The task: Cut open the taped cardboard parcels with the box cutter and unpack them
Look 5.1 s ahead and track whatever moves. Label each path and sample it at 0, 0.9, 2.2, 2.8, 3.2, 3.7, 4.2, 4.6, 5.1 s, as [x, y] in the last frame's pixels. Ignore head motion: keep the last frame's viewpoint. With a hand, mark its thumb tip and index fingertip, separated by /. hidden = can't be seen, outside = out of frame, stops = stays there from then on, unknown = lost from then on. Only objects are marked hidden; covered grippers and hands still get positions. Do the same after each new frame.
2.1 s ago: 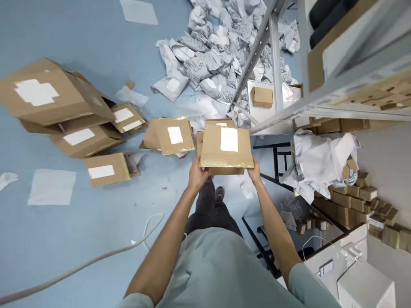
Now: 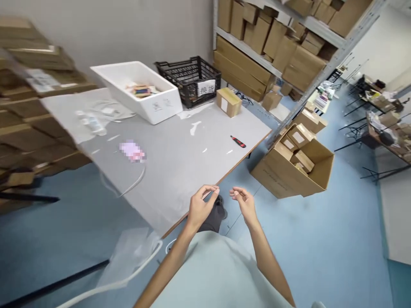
narrow taped cardboard parcel: [299, 136] [299, 136] [295, 129] [226, 141] [209, 162] [215, 125] [220, 117] stops
taped parcel with white top label: hidden hidden hidden hidden hidden hidden hidden [298, 128] [291, 135]
left hand: [217, 190]/[215, 192] [284, 139]/[283, 141] [291, 133]/[287, 131] [243, 145]/[229, 143] [226, 161]/[211, 165] [229, 127]/[224, 122] [252, 130]/[250, 127] [282, 144]/[281, 143] [293, 147]/[290, 148]
right hand: [233, 191]/[231, 189] [302, 151]/[298, 155] [298, 131]/[304, 127] [243, 143]/[239, 130] [225, 160]/[219, 147] [224, 124]/[227, 117] [242, 119]/[244, 114] [287, 145]/[289, 142] [290, 146]/[294, 141]

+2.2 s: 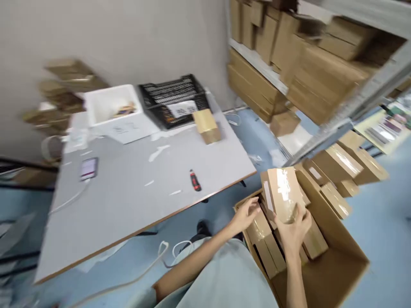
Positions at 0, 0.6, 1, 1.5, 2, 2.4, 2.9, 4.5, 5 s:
narrow taped cardboard parcel: [283, 193] [147, 194] [128, 213] [173, 157] [187, 146] stops
taped parcel with white top label: hidden hidden hidden hidden hidden [292, 193] [292, 189] [161, 167] [162, 169]
left hand: [258, 208]/[258, 198] [120, 229]/[104, 218] [94, 244]/[80, 240] [149, 178]/[151, 167] [184, 188]/[188, 180] [244, 217]/[247, 212] [267, 226]/[268, 221] unknown
right hand: [274, 210]/[294, 202] [118, 228]/[137, 196] [84, 246]/[104, 214] [149, 171]/[165, 158] [180, 165]/[191, 156] [255, 219]/[264, 213] [285, 206]/[298, 198] [150, 186]/[166, 170] [190, 204]/[193, 191]

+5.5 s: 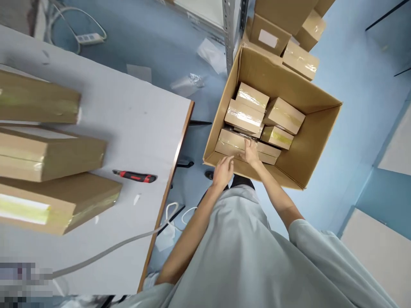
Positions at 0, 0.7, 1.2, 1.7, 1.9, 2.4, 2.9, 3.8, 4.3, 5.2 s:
wide taped cardboard parcel: [231, 144] [234, 139] [234, 143] [241, 147] [206, 159] outside [17, 252] hidden hidden outside
long taped cardboard parcel: [285, 115] [285, 115] [285, 115] [285, 115] [285, 115] [285, 115] [285, 115] [285, 115] [281, 116] [300, 116]
left hand: [231, 162]/[235, 158] [235, 158]/[230, 154] [233, 148]/[233, 152] [243, 164]/[234, 154] [212, 177]/[188, 158] outside [22, 285]/[19, 283] [249, 162]/[252, 155] [266, 132]/[265, 124] [265, 138]/[262, 119]
right hand: [240, 154]/[245, 139] [237, 155]/[244, 133] [240, 143]/[246, 140] [256, 152]/[266, 142] [229, 181]/[254, 153] outside [53, 260]/[31, 244] [279, 156]/[282, 150] [289, 129]/[292, 128] [320, 145]/[328, 139]

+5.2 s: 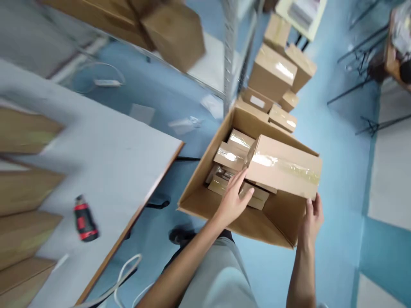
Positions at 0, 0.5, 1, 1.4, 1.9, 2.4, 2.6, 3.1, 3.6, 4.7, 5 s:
long taped cardboard parcel: [283, 168] outside outside outside outside outside outside outside outside outside outside
right hand: [306, 198]/[313, 190] outside/[119, 268] outside outside outside outside outside outside outside outside/[8, 285] outside

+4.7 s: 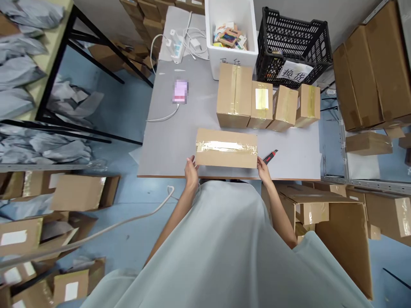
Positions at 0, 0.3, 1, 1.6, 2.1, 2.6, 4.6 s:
long taped cardboard parcel: [226, 149] [226, 149] [227, 155] [224, 150] [219, 148] [235, 145] [192, 145]
right hand: [255, 161]/[254, 155] [250, 169]/[249, 160] [255, 167]/[254, 163] [257, 159]/[256, 152] [244, 156]/[247, 148] [267, 151]/[266, 152] [151, 160]/[160, 140]

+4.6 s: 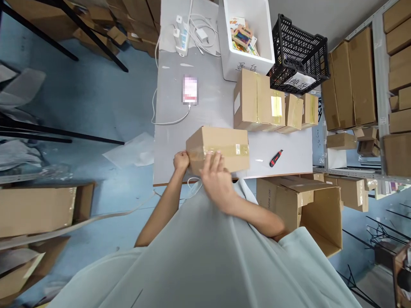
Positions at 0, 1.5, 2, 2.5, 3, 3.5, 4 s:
small parcel with yellow tape: [310, 110] [310, 110] [310, 110] [310, 111] [299, 108] stops
narrow taped cardboard parcel: [293, 113] [292, 110] [289, 109] stops
wide taped cardboard parcel: [253, 99] [253, 100] [248, 98] [241, 95] stops
long taped cardboard parcel: [218, 150] [239, 156] [239, 156] [239, 156] [239, 156] [238, 155] [242, 155]
left hand: [185, 151]/[190, 154] [253, 113]/[241, 104] [249, 112]/[237, 105] [238, 110]/[226, 103] [240, 109]/[228, 103] [230, 127]/[211, 117] [230, 152]/[219, 138]
right hand: [204, 170]/[207, 150] [286, 122]/[288, 121] unknown

